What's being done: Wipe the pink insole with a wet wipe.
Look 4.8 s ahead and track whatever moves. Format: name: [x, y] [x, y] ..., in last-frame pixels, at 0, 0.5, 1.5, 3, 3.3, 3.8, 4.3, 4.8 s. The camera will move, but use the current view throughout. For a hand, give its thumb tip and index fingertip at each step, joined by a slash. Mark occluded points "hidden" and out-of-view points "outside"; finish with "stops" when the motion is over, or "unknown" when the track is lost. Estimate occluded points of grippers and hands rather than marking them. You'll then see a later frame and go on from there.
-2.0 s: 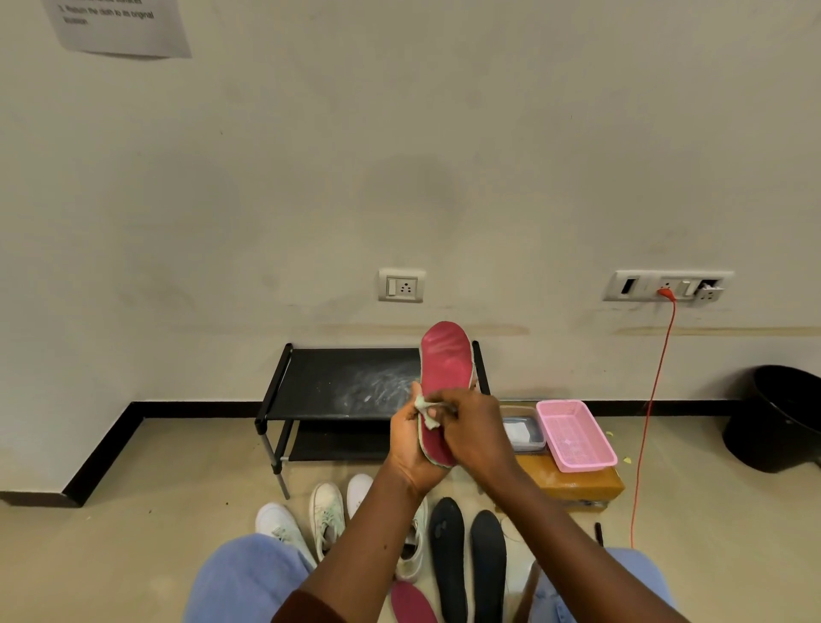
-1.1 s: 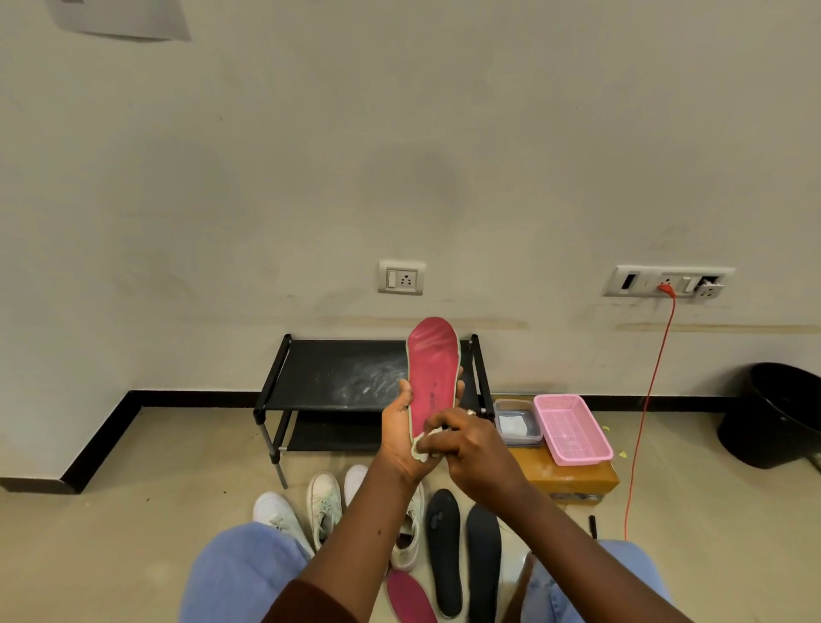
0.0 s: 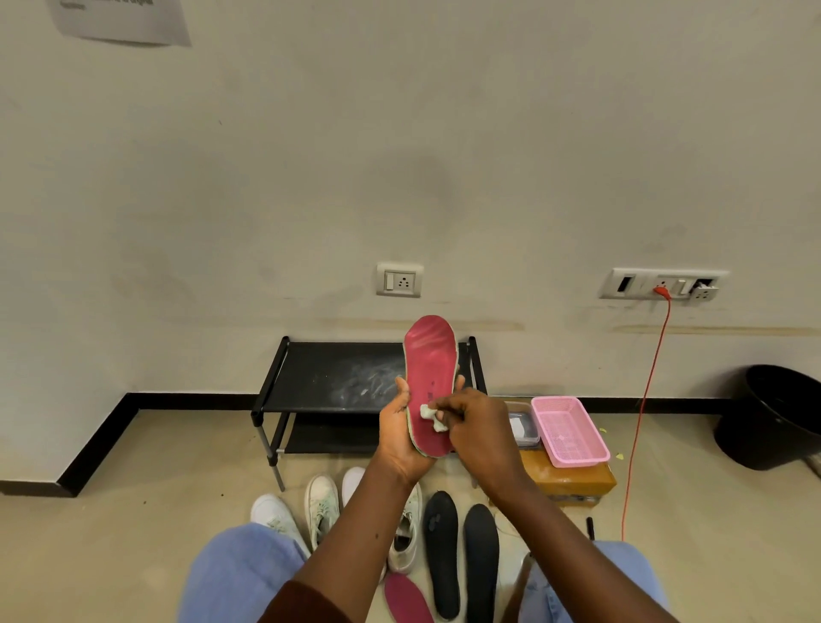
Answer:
white wet wipe: [432, 416] [437, 433] [459, 394] [445, 364] [427, 403] [418, 390] [406, 405] [417, 383]
left hand: [404, 376]/[453, 377] [414, 369]/[445, 374] [448, 390]/[437, 374] [414, 379]/[448, 380] [397, 371]/[447, 375] [407, 375]/[453, 377] [402, 372]/[445, 378] [406, 377]/[447, 376]
right hand: [434, 408]/[428, 398] [449, 427]/[437, 419] [484, 384]/[474, 382] [453, 378]/[448, 357] [415, 440]/[399, 421] [421, 410]/[411, 390] [403, 447]/[393, 425] [416, 412]/[403, 384]

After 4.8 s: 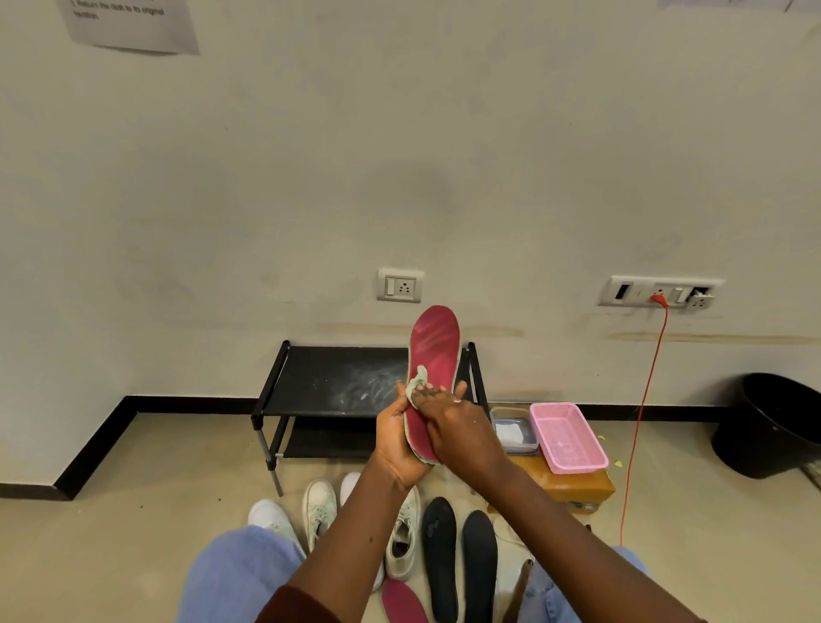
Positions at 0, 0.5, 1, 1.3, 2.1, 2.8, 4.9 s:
pink insole: [434, 380] [419, 379] [403, 410] [415, 428] [415, 432] [413, 427] [427, 453]
white wet wipe: [418, 385] [443, 423] [430, 461] [417, 370] [413, 396] [411, 426] hidden
left hand: [408, 380]/[448, 379] [395, 376]/[441, 374] [388, 357]/[430, 360] [408, 371]/[438, 381] [403, 384]/[434, 388] [401, 380]/[428, 376] [425, 386]/[439, 404]
right hand: [418, 414]/[404, 387] [454, 418]/[440, 417] [443, 445]/[432, 450] [430, 395]/[414, 367] [424, 412]/[408, 372] [415, 444]/[411, 421] unknown

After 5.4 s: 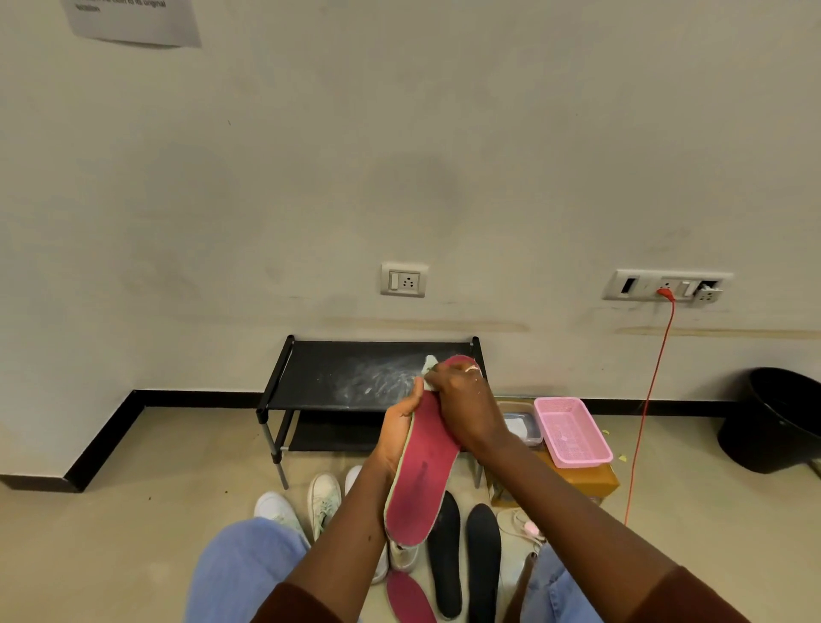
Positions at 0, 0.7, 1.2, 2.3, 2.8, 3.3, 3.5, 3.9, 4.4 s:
pink insole: [427, 450] [436, 456] [429, 463] [437, 465] [433, 446] [435, 455] [439, 458] [428, 468] [432, 474]
white wet wipe: [430, 369] [449, 359] [421, 418] [438, 390] [438, 388] [437, 388] [433, 367] [416, 428] [433, 378]
left hand: [419, 380]/[456, 387] [419, 390]/[454, 401] [418, 390]/[451, 401] [412, 399]/[450, 400] [402, 391]/[439, 393] [410, 393]/[447, 396] [406, 395]/[445, 397] [402, 391]/[453, 403] [404, 401]/[445, 403]
right hand: [437, 384]/[429, 396] [459, 376]/[447, 383] [427, 436]/[414, 433] [444, 398]/[438, 390] [446, 403]/[441, 409] [444, 396]/[443, 385] [433, 375]/[431, 368] [432, 429]/[409, 421] [440, 393]/[430, 396]

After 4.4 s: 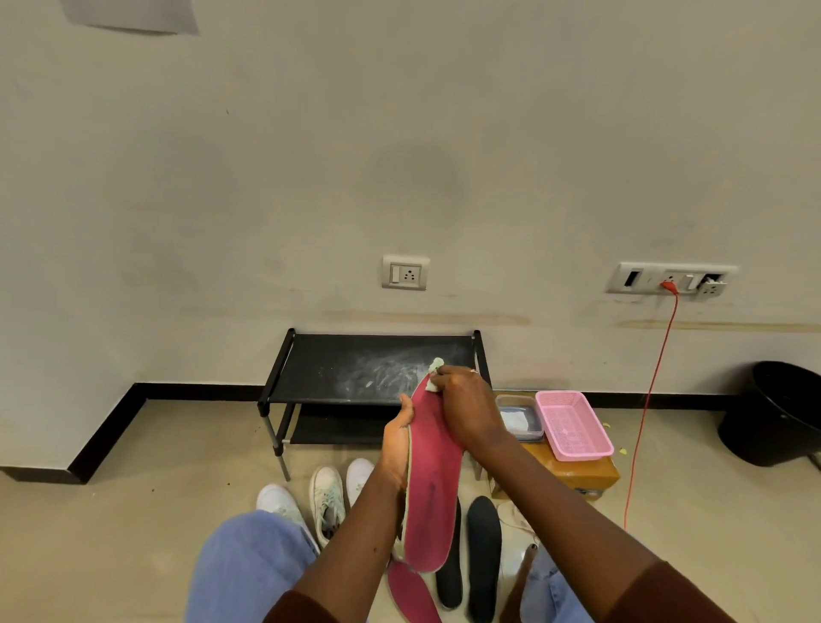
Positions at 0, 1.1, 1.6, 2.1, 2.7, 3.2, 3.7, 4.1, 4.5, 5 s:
pink insole: [434, 468] [433, 461] [423, 458] [433, 457] [424, 468] [432, 463] [428, 446] [433, 444] [424, 432] [433, 432]
white wet wipe: [435, 371] [444, 367] [410, 422] [440, 368] [409, 433] [423, 379] [413, 427] [426, 364] [436, 392] [437, 359]
left hand: [406, 395]/[447, 396] [410, 389]/[450, 392] [402, 382]/[450, 401] [415, 385]/[452, 393] [408, 391]/[454, 413] [412, 381]/[459, 391] [408, 371]/[450, 383] [409, 377]/[447, 378] [396, 373]/[436, 378] [404, 372]/[442, 376]
right hand: [441, 387]/[431, 390] [450, 370]/[440, 362] [426, 430]/[407, 428] [445, 375]/[433, 374] [427, 435]/[407, 437] [426, 388]/[418, 406] [409, 443]/[420, 447] [432, 366]/[428, 361] [436, 398]/[429, 393] [447, 366]/[435, 353]

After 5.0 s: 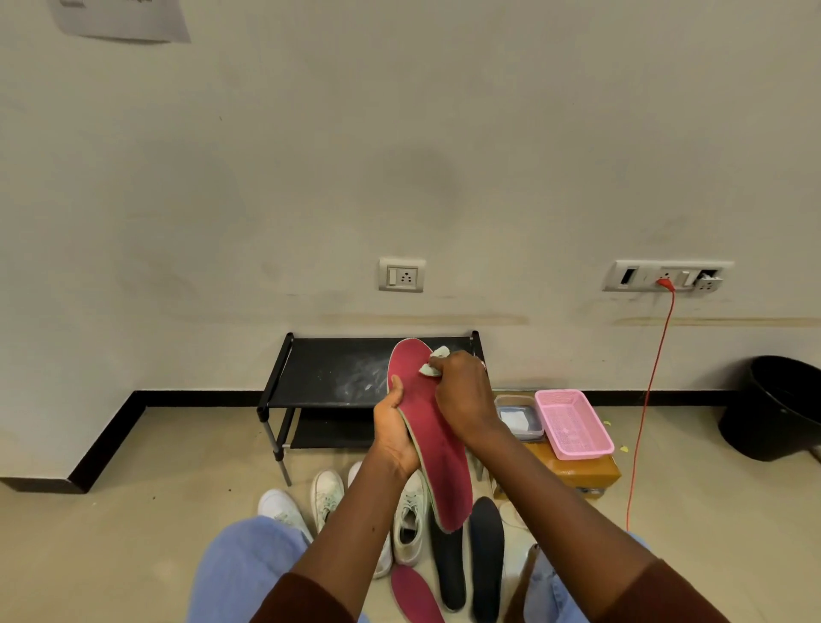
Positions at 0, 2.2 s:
pink insole: [431, 434] [410, 430]
white wet wipe: [434, 361] [410, 402]
right hand: [444, 367]/[431, 355] [424, 405]/[407, 397]

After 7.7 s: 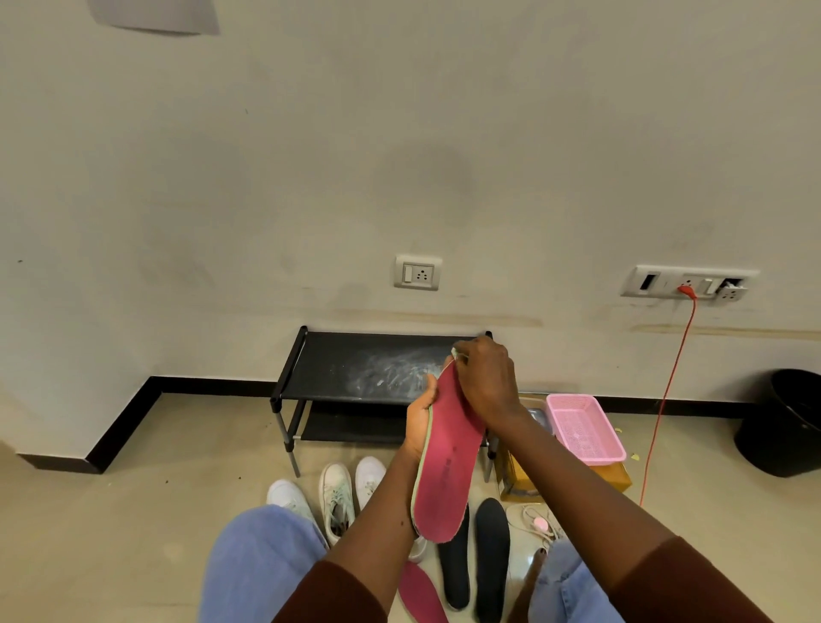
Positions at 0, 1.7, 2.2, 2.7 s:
white wet wipe: [455, 352] [440, 412] [415, 467] [449, 397]
right hand: [462, 355]/[453, 361] [453, 404]/[442, 410] [432, 463]/[413, 462] [460, 396]/[451, 399]

